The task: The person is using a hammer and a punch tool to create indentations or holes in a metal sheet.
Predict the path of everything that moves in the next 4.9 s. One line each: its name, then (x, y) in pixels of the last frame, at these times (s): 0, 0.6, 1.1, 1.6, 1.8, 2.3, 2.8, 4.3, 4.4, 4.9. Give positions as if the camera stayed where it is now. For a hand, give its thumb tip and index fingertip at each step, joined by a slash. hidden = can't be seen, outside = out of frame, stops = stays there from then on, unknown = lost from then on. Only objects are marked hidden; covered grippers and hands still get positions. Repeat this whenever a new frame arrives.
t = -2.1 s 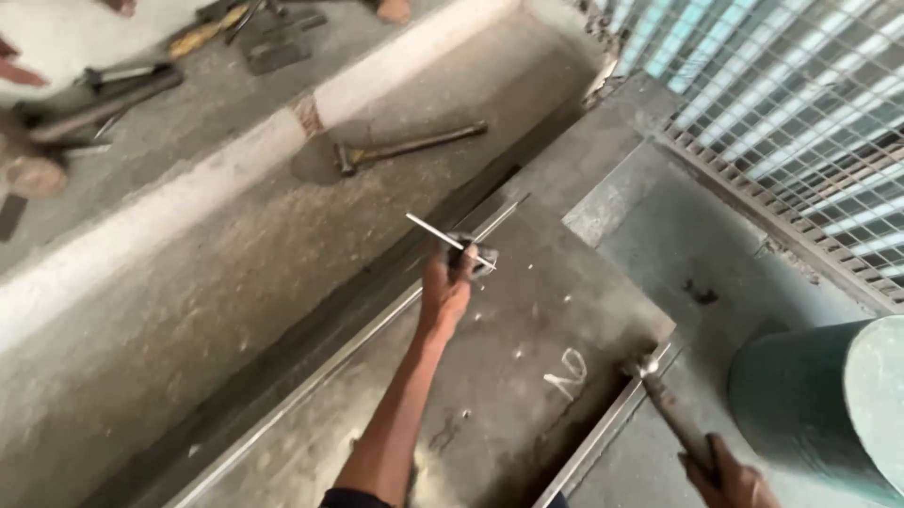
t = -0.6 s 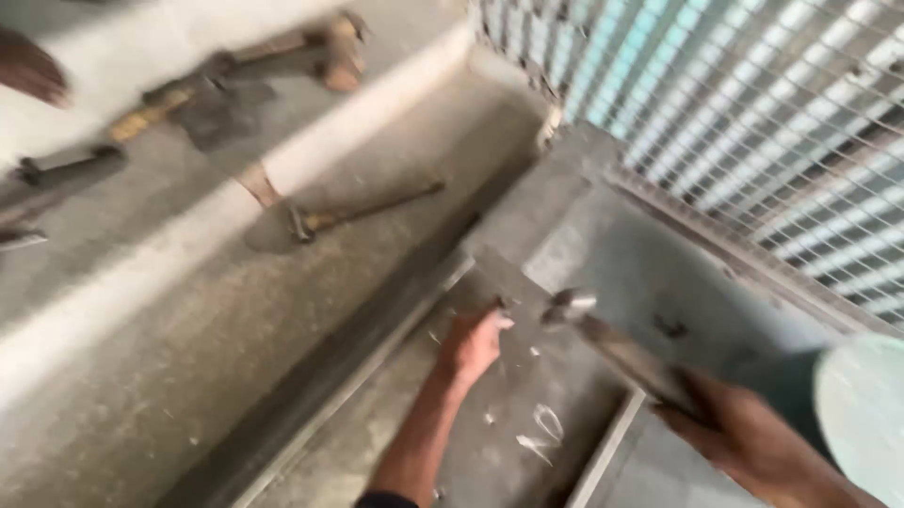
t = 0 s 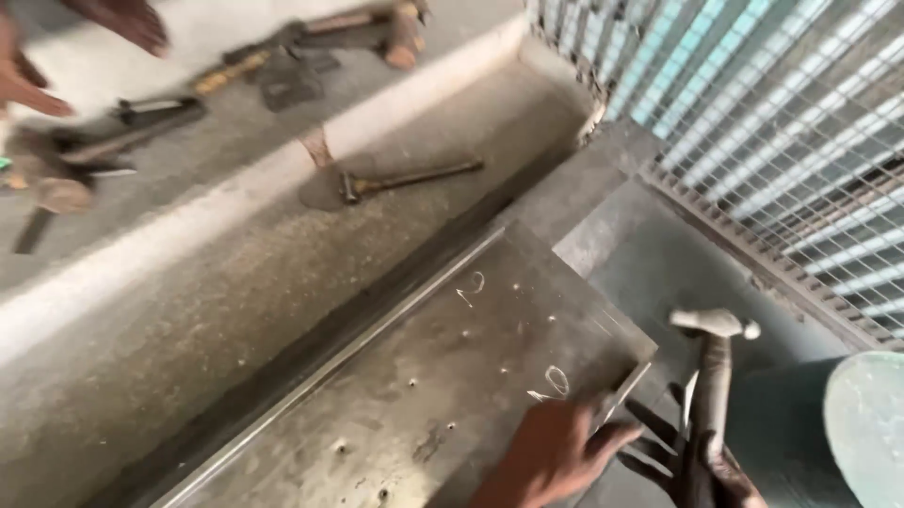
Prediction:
ball-peen hammer with dark handle: (710, 388) hidden hidden hidden hidden hidden (548, 438) stops
thin steel punch: (688, 402) (667, 414) (566, 429) (513, 325) (488, 275) (437, 288) (240, 463) (330, 477) (321, 489) outside
long punched metal sheet: (424, 395) outside outside outside outside (266, 474) outside outside stops
right hand: (708, 439)/(687, 411) (653, 435)/(667, 427) (571, 417)/(562, 395) unknown

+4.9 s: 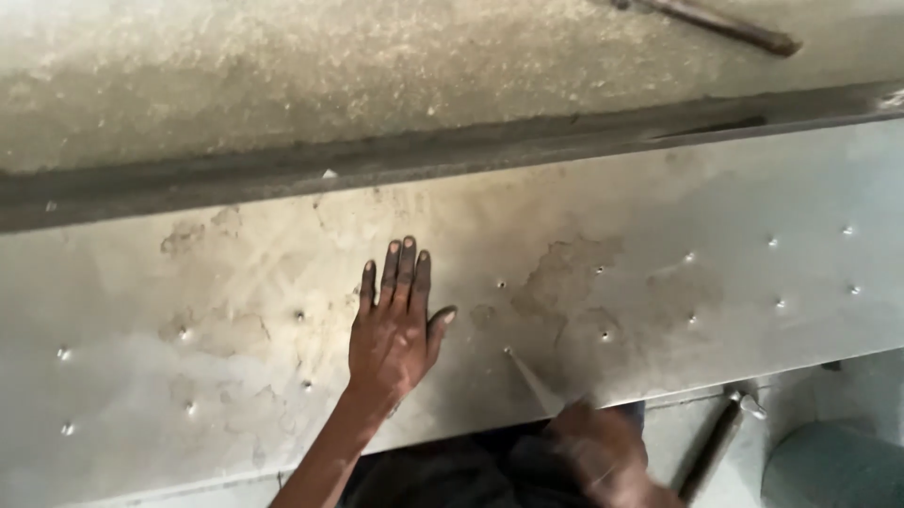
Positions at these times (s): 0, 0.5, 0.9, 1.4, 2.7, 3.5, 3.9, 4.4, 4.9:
thin steel punch: (544, 395) (609, 382) (665, 371) (654, 357) (664, 279) (657, 304) (762, 280) (723, 278) (771, 270)
left hand: (452, 307)/(422, 251) (454, 300)/(425, 245) (535, 319)/(513, 254) (542, 311)/(517, 246) (543, 311)/(520, 251) (546, 302)/(525, 243) (582, 225)/(564, 170) (618, 125)/(566, 153) (614, 131)/(568, 150)
right hand: (533, 410)/(522, 394) (613, 422)/(606, 418) (682, 366)/(667, 363) (659, 355)/(653, 350) (678, 275)/(660, 278) (659, 309)/(645, 303) (785, 276)/(759, 277) (746, 262)/(730, 261) (769, 281)/(744, 293)

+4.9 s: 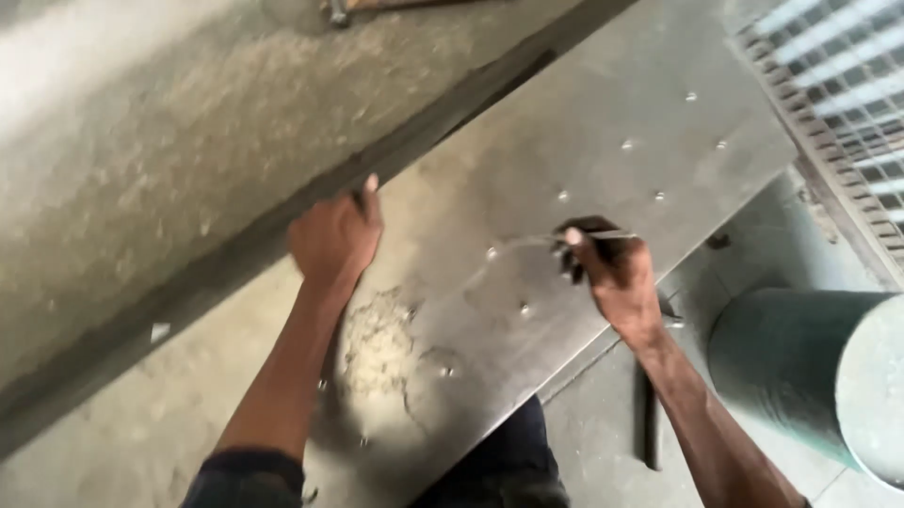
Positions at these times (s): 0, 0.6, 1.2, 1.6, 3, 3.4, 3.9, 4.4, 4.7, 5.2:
thin steel punch: (572, 238) (557, 323) (549, 273) (553, 354) (604, 314) (650, 220) (646, 209) (551, 219) (544, 198) (736, 182)
left hand: (373, 193)/(355, 224) (365, 186)/(347, 215) (359, 189)/(341, 212) (360, 182)/(339, 183) (552, 214)/(537, 156) (549, 213)/(535, 156) (552, 216)/(539, 158) (550, 209)/(536, 152) (547, 211)/(536, 149) (519, 151)/(485, 132)
right hand: (572, 252)/(567, 268) (555, 320)/(550, 311) (558, 273)/(540, 255) (558, 346)/(548, 335) (593, 323)/(600, 310) (655, 234)/(648, 236) (670, 201)/(647, 210) (560, 246)/(558, 232) (581, 201)/(576, 188) (761, 183)/(733, 191)

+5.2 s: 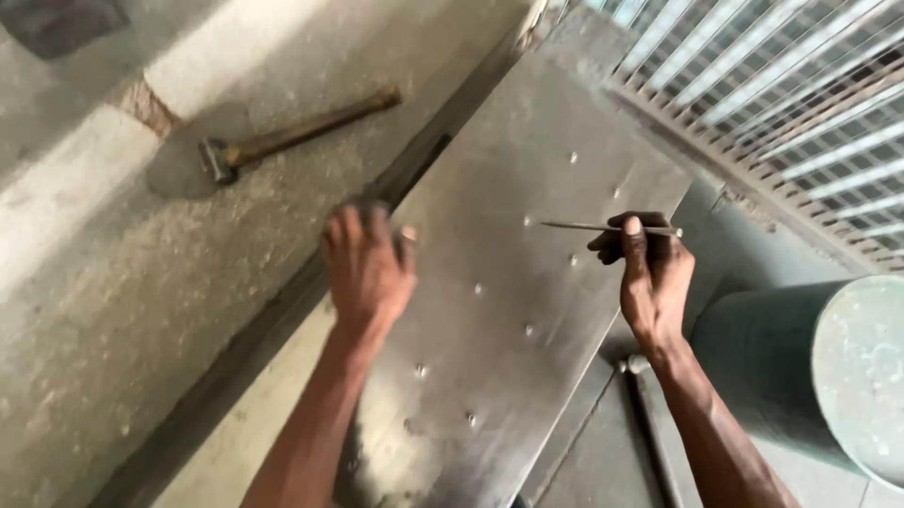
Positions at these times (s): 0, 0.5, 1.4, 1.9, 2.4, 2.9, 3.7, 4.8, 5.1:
thin steel punch: (610, 227) (555, 183) (640, 254) (633, 258) (626, 260) (609, 307) (674, 184) (663, 199) (635, 133)
left hand: (414, 241)/(380, 229) (389, 219)/(368, 247) (392, 217)/(370, 245) (392, 218)/(370, 244) (394, 217)/(372, 246) (397, 213)/(374, 242) (390, 220)/(368, 247) stops
right hand: (629, 226)/(613, 234) (550, 173)/(548, 180) (651, 242)/(641, 251) (642, 249)/(636, 254) (632, 250)/(627, 255) (608, 316)/(603, 314) (690, 168)/(672, 185) (669, 189)/(653, 195) (661, 118)/(641, 133)

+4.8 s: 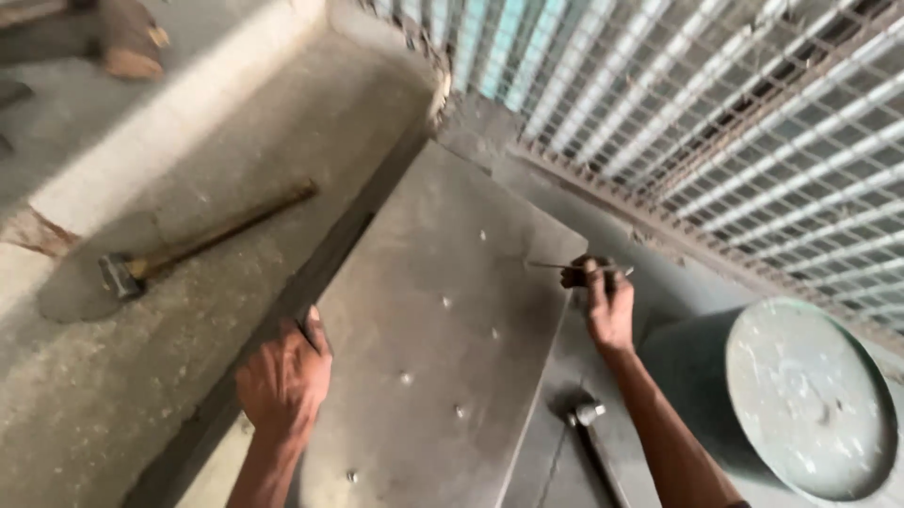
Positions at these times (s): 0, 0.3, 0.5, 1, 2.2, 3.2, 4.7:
thin steel punch: (582, 268) (545, 214) (541, 217) (517, 215) (430, 421) outside outside
left hand: (315, 315)/(296, 345) (318, 316)/(299, 344) (319, 313)/(298, 341) (320, 314)/(300, 342) outside outside outside
right hand: (585, 260)/(573, 264) (563, 202)/(551, 213) (551, 207)/(543, 220) (522, 193)/(518, 203) (451, 434)/(433, 424) outside outside

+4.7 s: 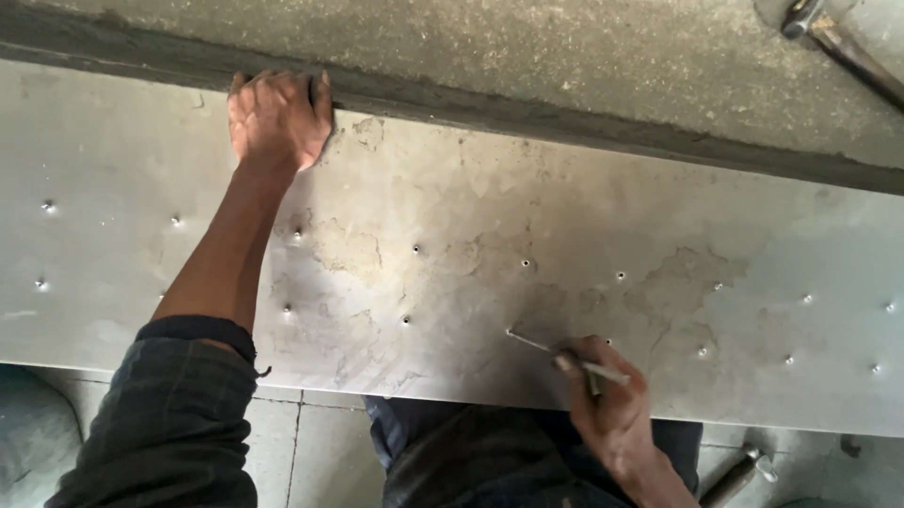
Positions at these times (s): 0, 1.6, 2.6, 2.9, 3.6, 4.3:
thin steel punch: (568, 357) (705, 366) (754, 230) (670, 309) (604, 340) (654, 394)
long punched metal sheet: (431, 268) (431, 268) (462, 278) (480, 284) (494, 298) (494, 298)
left hand: (323, 76)/(309, 100) (247, 97)/(237, 97) unknown
right hand: (557, 353)/(557, 350) (704, 361)/(689, 356) (717, 214)/(697, 217) (658, 299)/(640, 297) (588, 359)/(594, 336) (650, 382)/(631, 374)

